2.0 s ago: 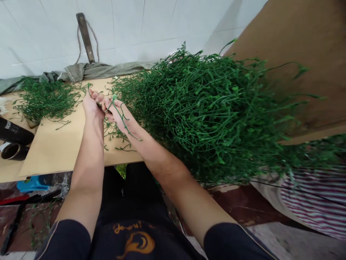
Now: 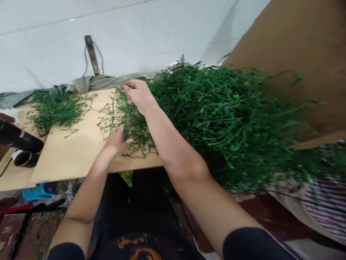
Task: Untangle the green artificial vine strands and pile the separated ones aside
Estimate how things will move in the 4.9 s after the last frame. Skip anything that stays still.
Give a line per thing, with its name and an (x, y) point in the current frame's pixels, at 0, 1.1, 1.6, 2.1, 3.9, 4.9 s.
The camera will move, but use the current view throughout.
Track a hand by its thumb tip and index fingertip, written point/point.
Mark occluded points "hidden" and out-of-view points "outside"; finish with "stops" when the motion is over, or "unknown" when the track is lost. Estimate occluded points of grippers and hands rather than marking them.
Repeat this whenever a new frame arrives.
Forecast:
green artificial vine strand: (116, 97) (70, 130) (53, 138) (24, 204) hidden hidden
small tangled clump of green vine: hidden hidden hidden hidden (60, 83) (89, 108)
left hand: (131, 140)/(126, 128) (42, 125)/(55, 129) (28, 136)/(44, 137) (37, 204)/(35, 206) (64, 157)/(65, 153) (93, 116)/(91, 112)
right hand: (122, 85)/(124, 87) (98, 129)/(100, 130) (102, 132)/(101, 133) (115, 140)/(116, 138) (64, 76)/(67, 72) (110, 128)/(110, 122)

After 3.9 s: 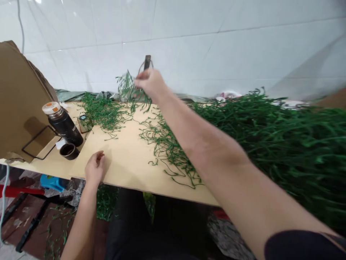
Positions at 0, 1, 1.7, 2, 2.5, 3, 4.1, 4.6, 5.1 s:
small tangled clump of green vine: (128, 87) (145, 116) (169, 127) (168, 131) (168, 129) (176, 132) hidden hidden hidden
green artificial vine strand: hidden hidden hidden hidden hidden hidden (222, 131) (198, 130) (234, 126)
left hand: (104, 156)/(103, 153) (146, 124)/(146, 120) (179, 144)/(168, 138) (175, 140)/(169, 138) (158, 126)/(160, 135) (148, 114)/(153, 118) (221, 133)/(210, 140) (188, 115)/(192, 120) unknown
right hand: (134, 81)/(138, 78) (166, 141)/(164, 135) (172, 123)/(178, 132) (165, 133)/(177, 133) (176, 129)/(181, 136) (190, 141)/(198, 155) (237, 120)/(218, 129) (203, 135)/(206, 146) (224, 135)/(225, 148)

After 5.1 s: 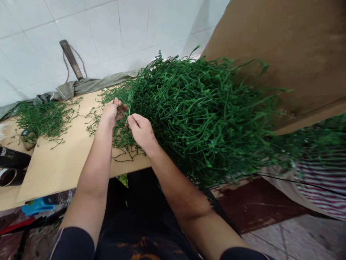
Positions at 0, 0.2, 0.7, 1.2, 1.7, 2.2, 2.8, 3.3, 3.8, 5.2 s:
green artificial vine strand: (129, 105) (127, 109) (122, 113) (122, 110) (128, 104) (127, 106) (121, 96) (120, 101) (120, 94) hidden
right hand: (126, 116)/(130, 126) (122, 109)/(127, 121) (121, 105)/(122, 112) (126, 98)/(123, 105) (124, 79)/(120, 94) (128, 82)/(125, 96) (121, 69)/(116, 87) (115, 83)/(113, 94) (122, 73)/(117, 85) (110, 103)/(112, 110)

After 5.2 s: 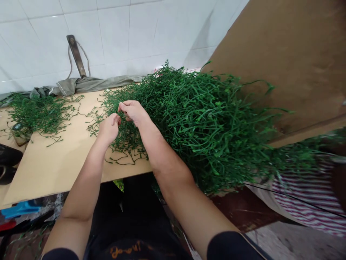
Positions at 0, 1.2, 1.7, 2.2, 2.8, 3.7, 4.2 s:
green artificial vine strand: hidden hidden hidden (137, 115) (134, 120) (126, 151) hidden
left hand: (118, 119)/(118, 125) (120, 112)/(121, 116) (122, 115)/(115, 109) (109, 121)/(107, 115) (114, 112)/(112, 124) (108, 141)/(100, 161) (117, 114)/(106, 102)
right hand: (117, 104)/(119, 111) (121, 110)/(124, 116) (123, 126)/(126, 125) (125, 113)/(129, 116) (125, 118)/(131, 125) unknown

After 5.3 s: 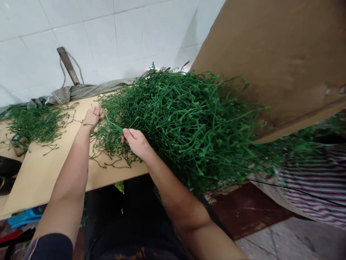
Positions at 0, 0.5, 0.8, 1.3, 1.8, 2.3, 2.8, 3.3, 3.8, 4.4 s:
green artificial vine strand: (112, 124) (116, 125) (123, 123) (118, 125) (122, 122) (125, 125) (117, 125) hidden hidden hidden
left hand: (100, 102)/(101, 113) (103, 104)/(100, 107) (113, 116)/(117, 114) (107, 116)/(107, 124) (99, 116)/(99, 113) (122, 123)/(122, 127) (111, 114)/(109, 121) (113, 127)/(114, 130) (114, 126)/(109, 136) (116, 135)/(111, 147)
right hand: (119, 130)/(120, 143) (122, 136)/(118, 145) (126, 130)/(120, 134) (124, 130)/(121, 143) (127, 132)/(120, 133) (125, 127)/(131, 128) (123, 131)/(122, 141) (120, 125)/(118, 124) (111, 122)/(115, 131) (111, 111)/(118, 124)

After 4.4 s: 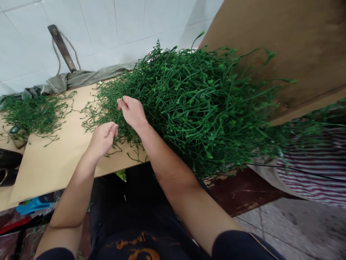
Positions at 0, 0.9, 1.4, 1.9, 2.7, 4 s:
left hand: (118, 122)/(114, 135) (107, 112)/(108, 108) (107, 108)/(106, 119) (123, 133)/(117, 145) (115, 112)/(119, 119) (106, 122)/(107, 127)
right hand: (112, 98)/(120, 111) (114, 86)/(122, 99) (106, 110)/(121, 117) (126, 92)/(128, 101) (117, 92)/(121, 105) (130, 68)/(126, 86)

